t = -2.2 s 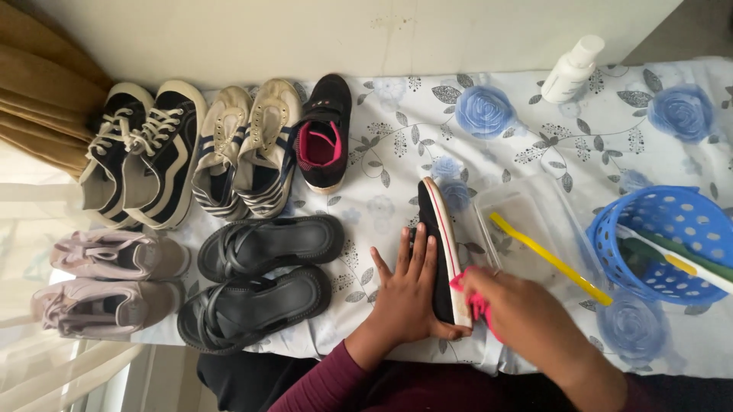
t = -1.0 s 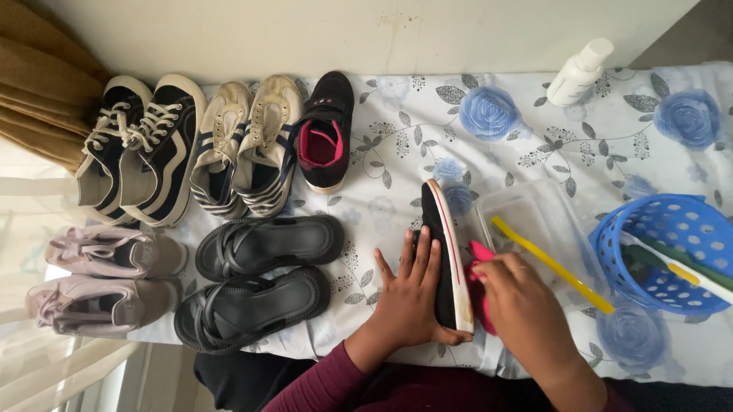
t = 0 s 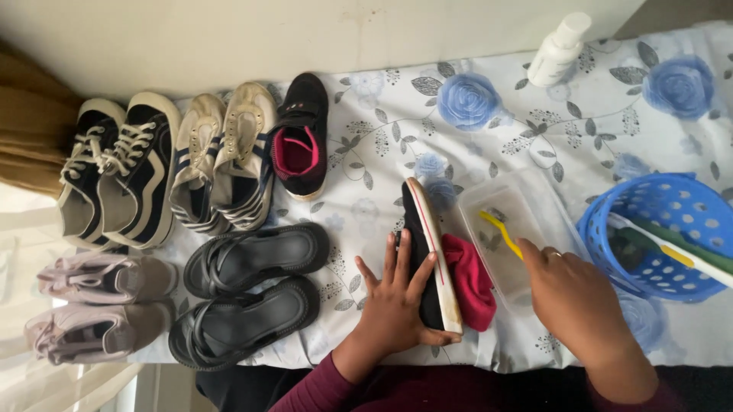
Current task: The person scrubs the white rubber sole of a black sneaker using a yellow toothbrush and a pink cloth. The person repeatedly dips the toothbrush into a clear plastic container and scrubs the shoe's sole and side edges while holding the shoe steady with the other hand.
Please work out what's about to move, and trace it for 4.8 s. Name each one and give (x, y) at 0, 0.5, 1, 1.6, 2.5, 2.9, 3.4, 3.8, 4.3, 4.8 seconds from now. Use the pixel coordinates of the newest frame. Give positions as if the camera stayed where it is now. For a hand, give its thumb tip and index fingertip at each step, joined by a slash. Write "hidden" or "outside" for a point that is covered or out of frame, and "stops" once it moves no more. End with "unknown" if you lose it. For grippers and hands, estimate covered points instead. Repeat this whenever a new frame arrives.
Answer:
yellow toothbrush: (523, 253) (520, 253) (525, 240) (489, 234) (464, 214) (470, 220) (475, 229) (482, 241) (480, 212) (466, 207)
left hand: (459, 345)/(435, 252) (459, 343)/(437, 255) (458, 347)/(439, 256) (471, 313)/(443, 254) stops
right hand: (553, 279)/(524, 242) (521, 280)/(519, 245) (529, 265)/(526, 229) (515, 268)/(486, 223) (480, 236)/(461, 210) (493, 245)/(470, 216) (498, 256)/(477, 226) (505, 269)/(483, 235) (490, 230)/(475, 196) (502, 226)/(446, 190)

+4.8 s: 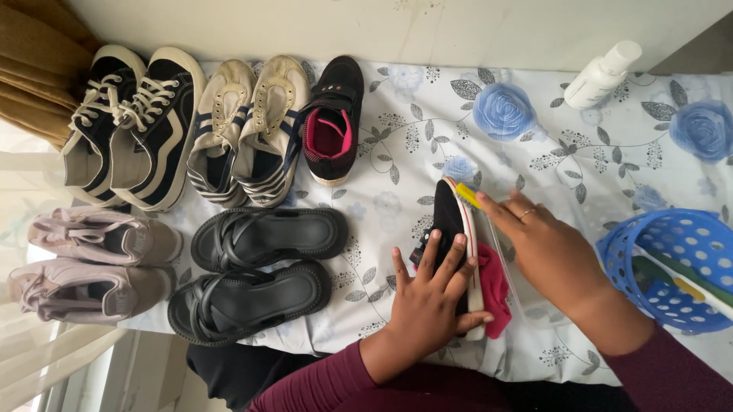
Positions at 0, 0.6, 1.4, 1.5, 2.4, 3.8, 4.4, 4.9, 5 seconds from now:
yellow toothbrush: (500, 217) (495, 211) (509, 243) (519, 249) (531, 250) stops
left hand: (496, 321)/(474, 260) (497, 321)/(476, 262) (497, 321)/(477, 263) (497, 322)/(476, 263) (497, 330)/(472, 260) (494, 333)/(471, 262) (494, 334)/(451, 280) (491, 333)/(453, 276) (488, 333)/(447, 276)
right hand: (530, 241)/(481, 198) (529, 243)/(476, 193) (524, 286)/(486, 231) (547, 289)/(498, 243) (497, 271)/(491, 251) (481, 246)/(464, 234) (490, 242)/(476, 233) (493, 282)/(473, 271) (501, 280)/(483, 275)

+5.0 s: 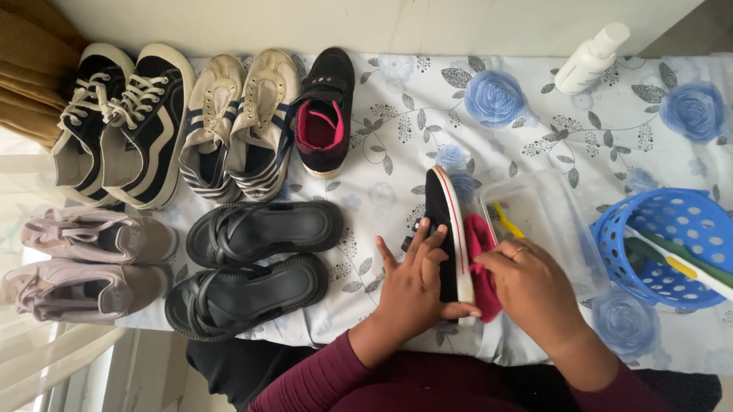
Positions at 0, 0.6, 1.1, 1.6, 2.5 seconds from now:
black sneaker with red-striped white sole: (449, 243) (455, 244) (455, 250) stops
yellow toothbrush: (525, 241) (539, 256) (552, 258) (568, 265) (570, 293)
left hand: (483, 317)/(441, 263) (484, 340)/(451, 252) stops
right hand: (495, 265)/(477, 261) (526, 281)/(531, 250) (570, 287)/(544, 245) (567, 285)/(559, 249) (556, 297)/(549, 266)

